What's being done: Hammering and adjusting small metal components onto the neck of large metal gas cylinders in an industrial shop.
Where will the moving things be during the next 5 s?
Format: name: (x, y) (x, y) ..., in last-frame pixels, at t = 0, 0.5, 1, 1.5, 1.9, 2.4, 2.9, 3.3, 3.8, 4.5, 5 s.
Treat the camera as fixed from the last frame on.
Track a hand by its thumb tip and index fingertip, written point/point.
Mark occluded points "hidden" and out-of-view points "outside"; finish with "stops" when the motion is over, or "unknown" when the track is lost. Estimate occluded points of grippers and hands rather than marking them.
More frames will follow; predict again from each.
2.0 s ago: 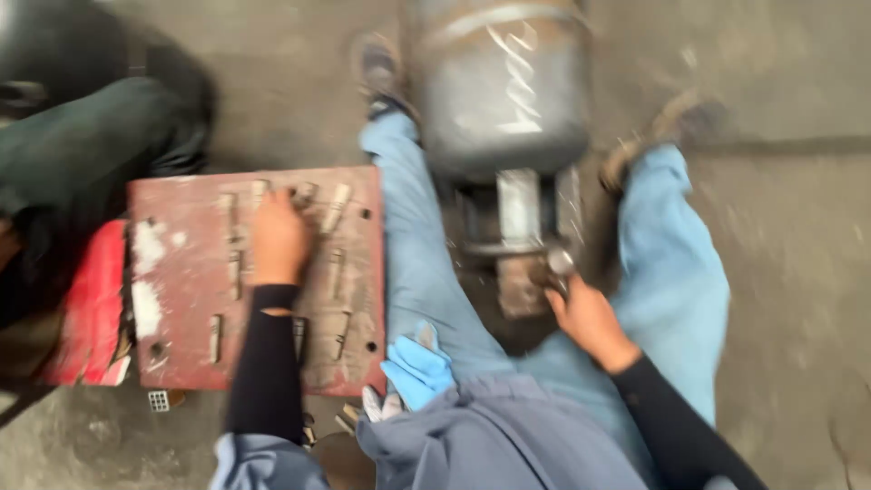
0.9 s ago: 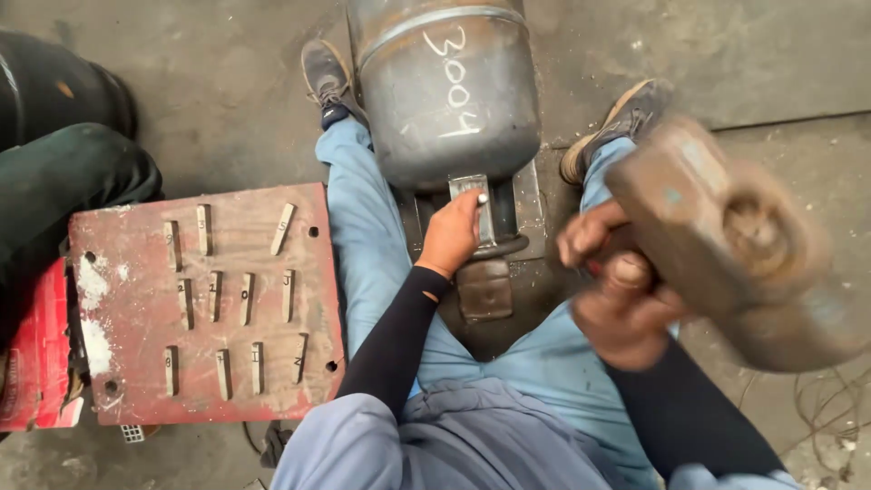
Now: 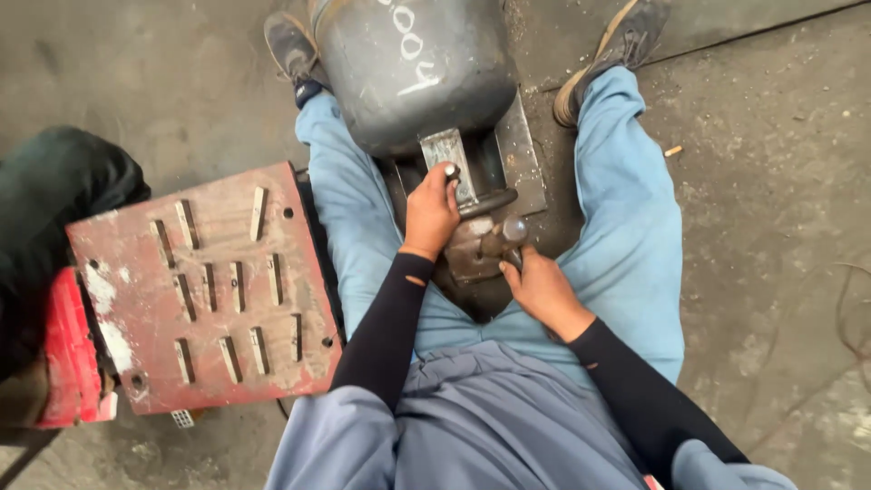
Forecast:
short-handled sledge hammer: (509, 240) (474, 198) (505, 236) (505, 236) (509, 206) (504, 215) (497, 233) (509, 245) (643, 167) (663, 117) (522, 242)
steel number punch: (450, 173) (460, 202) (220, 208) stops
steel number punch: (186, 225) (186, 225) (180, 212) (442, 148) (459, 172) (305, 131) (197, 209) stops
steel number punch: (237, 286) (237, 286) (237, 286) (237, 286) (237, 286) (237, 286) (230, 267) (435, 154) (452, 164) (447, 165) (259, 233)
left hand: (452, 185)/(451, 167) (447, 196)/(448, 176) (201, 214)/(178, 199) (448, 155)/(440, 141) (452, 179)/(453, 161) (309, 162)/(298, 144) (231, 273)/(213, 259) (440, 170)/(430, 156) (453, 169)/(451, 152) (450, 171)/(446, 155) (273, 248)/(265, 233)
right hand: (503, 266)/(521, 258) (491, 226)/(512, 226) (506, 262)/(523, 246) (501, 257)/(522, 245) (505, 239)/(520, 235) (494, 240)/(514, 227) (493, 254)/(513, 241) (499, 265)/(510, 269) (514, 185)/(519, 195) (499, 157)/(504, 160) (519, 251)/(528, 266)

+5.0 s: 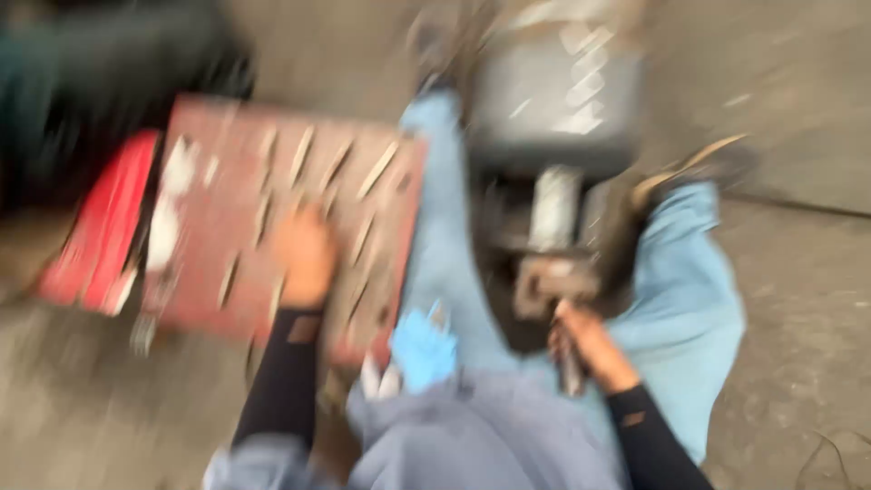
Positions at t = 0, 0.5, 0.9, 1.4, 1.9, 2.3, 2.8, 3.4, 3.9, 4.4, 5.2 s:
short-handled sledge hammer: (563, 297) (550, 295) (566, 296) (856, 223) (544, 292) (538, 294) stops
grey gas cylinder marked 3004: (558, 75) (558, 75) (558, 75) (558, 75) (558, 75) (558, 75) (554, 52) outside outside outside outside
steel number punch: (327, 207) (319, 243) stops
steel number punch: (362, 238) (362, 238) (496, 226) (554, 209) (362, 221) (358, 261) stops
left hand: (334, 225)/(333, 209) (331, 253)/(310, 227) (489, 233)/(483, 213) (546, 216)/(553, 202) (374, 238)/(371, 213) (480, 228)/(477, 206) (590, 216)/(587, 206) (516, 78)/(530, 78) outside unknown
right hand: (559, 304)/(560, 320) (535, 305)/(534, 318) (557, 308)/(559, 314) (734, 239)/(711, 236) (537, 303)/(537, 314) (581, 236)/(564, 234) (602, 276)/(585, 267) outside outside (574, 225)/(585, 215) (534, 317)/(562, 275)

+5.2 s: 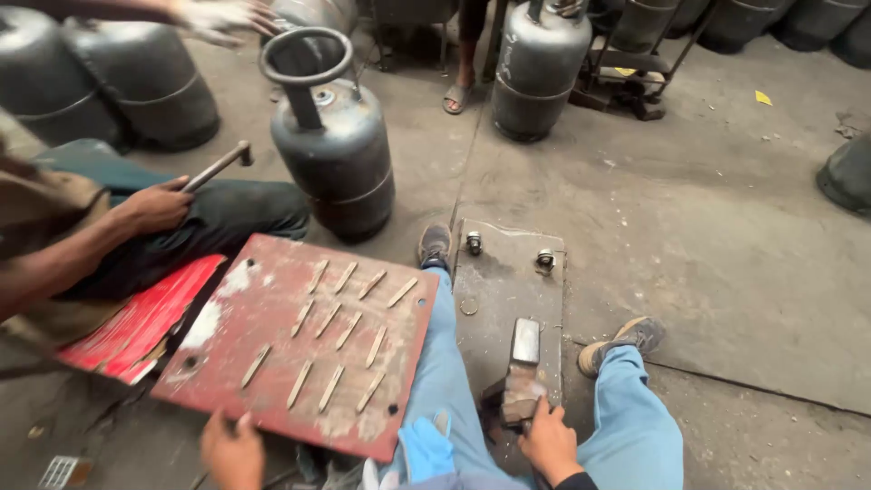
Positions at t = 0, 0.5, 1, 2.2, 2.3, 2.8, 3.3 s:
left hand: (243, 414)/(213, 412) (259, 406)/(221, 401) (257, 401)/(218, 398) (260, 407)/(235, 399) (260, 407)/(235, 399) (260, 410)/(235, 402) (254, 412)/(230, 405)
right hand: (522, 441)/(547, 396) (533, 414)/(551, 397) (542, 407)/(550, 394) (536, 411)/(545, 397) stops

